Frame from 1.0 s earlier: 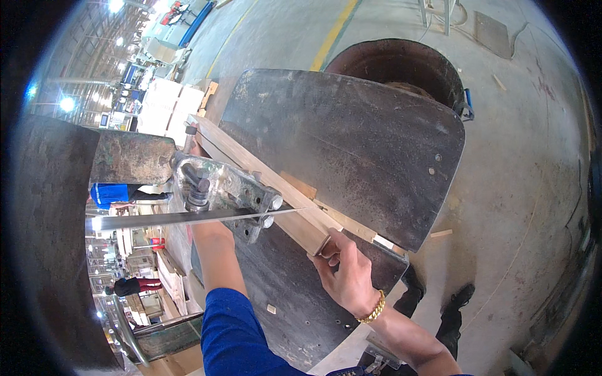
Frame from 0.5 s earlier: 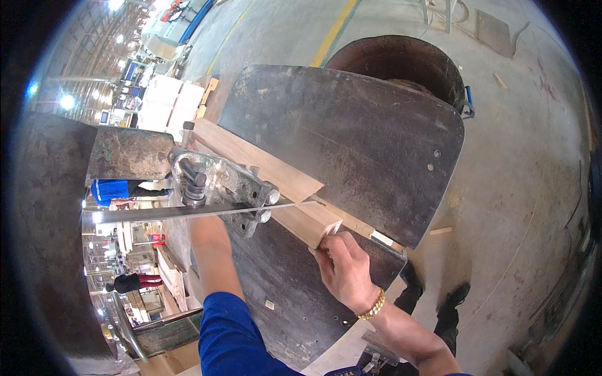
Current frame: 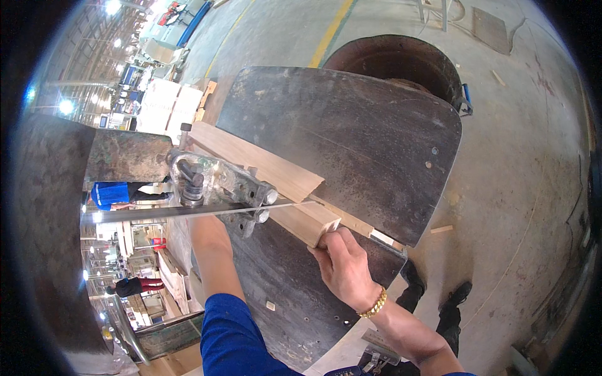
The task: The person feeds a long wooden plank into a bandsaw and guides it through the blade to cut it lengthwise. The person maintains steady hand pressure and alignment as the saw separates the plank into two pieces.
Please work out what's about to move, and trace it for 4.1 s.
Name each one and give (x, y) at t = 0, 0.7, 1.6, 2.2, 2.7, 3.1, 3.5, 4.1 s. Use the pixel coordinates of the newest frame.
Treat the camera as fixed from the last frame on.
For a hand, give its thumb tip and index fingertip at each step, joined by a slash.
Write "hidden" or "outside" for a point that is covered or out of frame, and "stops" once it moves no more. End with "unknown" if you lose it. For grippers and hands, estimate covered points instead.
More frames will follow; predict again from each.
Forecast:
long wooden plank: (282, 211) (280, 201) (280, 199) (276, 198) (279, 200) (265, 224) (251, 271) (342, 370)
left hand: (196, 201)/(207, 191) (198, 192)/(210, 184) (203, 190)/(214, 181) (198, 185)/(208, 179) (199, 191)/(206, 189) (168, 162)/(172, 159) (135, 239)/(139, 223) outside/(281, 345)
right hand: (313, 249)/(323, 246) (312, 250)/(321, 247) (310, 250)/(318, 244) (307, 250)/(317, 245) (304, 249)/(312, 244) (314, 279)/(325, 270) (360, 304)/(352, 280) (478, 353)/(471, 333)

